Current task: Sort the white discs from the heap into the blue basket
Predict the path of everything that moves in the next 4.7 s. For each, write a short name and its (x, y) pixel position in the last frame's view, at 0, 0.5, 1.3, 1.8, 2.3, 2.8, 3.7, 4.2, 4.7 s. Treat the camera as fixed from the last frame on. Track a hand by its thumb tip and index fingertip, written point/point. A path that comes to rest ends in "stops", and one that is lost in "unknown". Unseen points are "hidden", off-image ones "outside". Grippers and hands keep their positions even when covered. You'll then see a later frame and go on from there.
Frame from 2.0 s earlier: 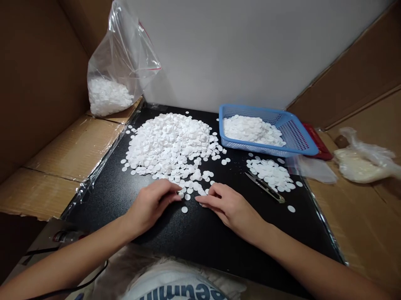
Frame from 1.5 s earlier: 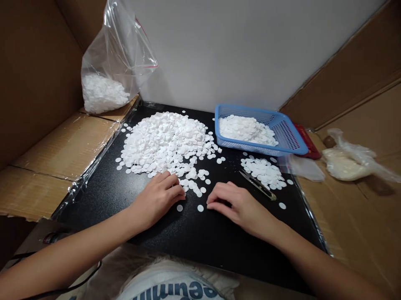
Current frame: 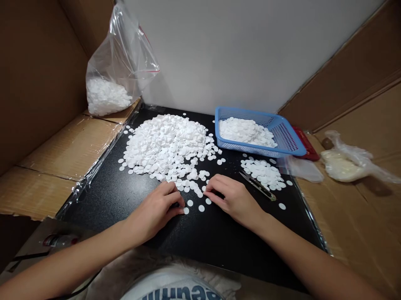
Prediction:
white disc: hidden hidden hidden hidden (174, 194) (172, 196) (170, 209) stops
left hand: (182, 208)/(182, 210) (179, 195)/(182, 200) (171, 193)/(174, 196) (175, 190)/(175, 195) (174, 196)/(174, 195) (176, 199)/(177, 199) (172, 193)/(174, 195) (173, 198)/(177, 201) (188, 225)/(197, 216)
right hand: (207, 191)/(208, 197) (209, 188)/(204, 190) (210, 194)/(210, 198) (205, 189)/(202, 190) (202, 191)/(204, 190) (196, 197)/(195, 202) (194, 198)/(194, 202) (212, 186)/(206, 190) (201, 192)/(199, 194)

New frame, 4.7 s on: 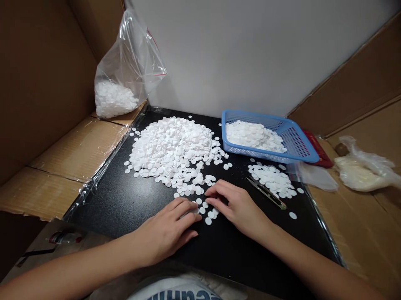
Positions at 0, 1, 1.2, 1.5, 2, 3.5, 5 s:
left hand: (195, 232)/(204, 222) (172, 191)/(175, 194) (175, 192)/(176, 192) (182, 203)/(180, 201) (180, 206)/(180, 211) (175, 222)/(183, 220) (178, 197)/(180, 198)
right hand: (207, 197)/(206, 200) (196, 193)/(199, 196) (200, 200)/(201, 205) (204, 192)/(205, 194) (205, 199)/(205, 203) (195, 191)/(188, 190) (189, 200)/(192, 206)

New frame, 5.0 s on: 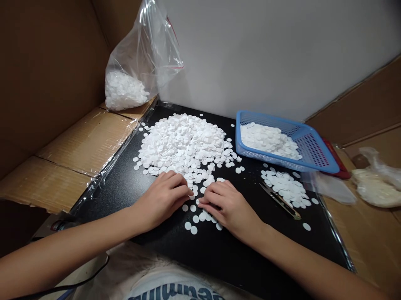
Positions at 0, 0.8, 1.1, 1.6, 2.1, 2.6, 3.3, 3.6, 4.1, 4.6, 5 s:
left hand: (190, 198)/(192, 198) (192, 204)/(190, 209) (184, 209)/(185, 214) (191, 208)/(184, 205) (186, 196)/(186, 199) (191, 196)/(188, 195) (187, 194)/(188, 198) (185, 201)/(186, 204) (172, 194)/(178, 196) (175, 199)/(184, 196) (173, 196)/(184, 195)
right hand: (200, 201)/(203, 207) (198, 193)/(195, 192) (196, 196)/(197, 196) (203, 197)/(204, 201) (201, 202)/(205, 205) (200, 201)/(199, 203) (199, 184)/(199, 184) (200, 187)/(202, 190) (215, 193)/(206, 193) (196, 181)/(195, 183) (199, 190)/(195, 193)

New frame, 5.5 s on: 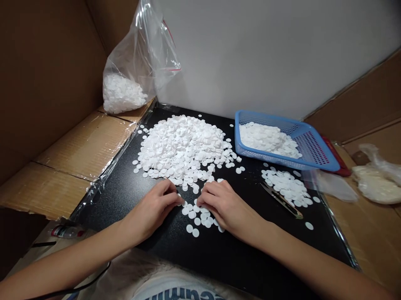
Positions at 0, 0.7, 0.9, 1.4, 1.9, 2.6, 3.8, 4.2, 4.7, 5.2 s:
left hand: (179, 200)/(186, 205) (180, 203)/(179, 198) (179, 202)/(177, 202) (174, 204)/(178, 207) (181, 194)/(186, 198) (186, 209)/(190, 206) (190, 192)/(196, 191) (190, 195)/(197, 198) (209, 211)/(211, 200) (217, 208)/(224, 200)
right hand: (205, 201)/(199, 208) (195, 195)/(196, 197) (191, 191)/(191, 192) (188, 186)/(186, 194) (219, 198)/(221, 202) (223, 199)/(221, 206) (219, 200)/(218, 201) (219, 185)/(219, 187) (230, 198)/(225, 203) (226, 185)/(223, 183)

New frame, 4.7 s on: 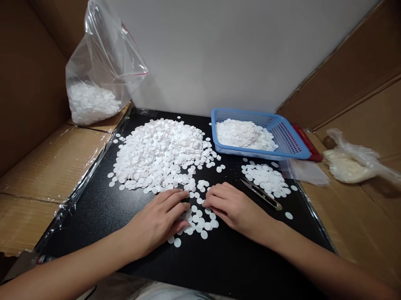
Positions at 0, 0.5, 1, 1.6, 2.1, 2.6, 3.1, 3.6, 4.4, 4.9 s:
left hand: (188, 221)/(191, 209) (196, 218)/(202, 207) (195, 244)/(206, 208) (186, 209)/(193, 203) (186, 218)/(194, 210) (179, 193)/(185, 197) (181, 190)/(182, 196) (178, 186)/(182, 191) (171, 177)/(175, 180) (181, 188)/(180, 190)
right hand: (210, 204)/(205, 210) (206, 190)/(203, 188) (203, 187)/(202, 196) (212, 189)/(211, 194) (201, 182)/(200, 184) (203, 192)/(204, 196) (204, 189)/(204, 190) (211, 193)/(212, 196) (207, 181)/(205, 183) (201, 190)/(203, 196)

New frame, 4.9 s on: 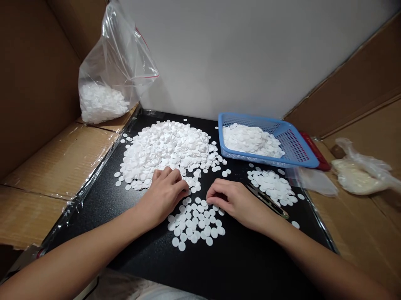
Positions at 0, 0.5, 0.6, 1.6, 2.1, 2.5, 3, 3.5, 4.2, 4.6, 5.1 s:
left hand: (186, 190)/(185, 192) (184, 196)/(184, 196) (185, 199)/(184, 197) (187, 199)/(186, 210) (182, 188)/(184, 191) (189, 201)/(193, 198) (191, 206)/(197, 206) (190, 187)/(192, 189) (185, 192)/(186, 197) (180, 185)/(184, 188) (192, 228)/(200, 213)
right hand: (207, 193)/(209, 200) (197, 191)/(198, 195) (199, 192)/(200, 197) (213, 191)/(210, 196) (196, 183)/(199, 185) (204, 186)/(204, 191) (211, 177)/(209, 181) (209, 186)/(212, 189) (204, 180)/(203, 185) (200, 177)/(204, 179) (208, 178)/(201, 182)

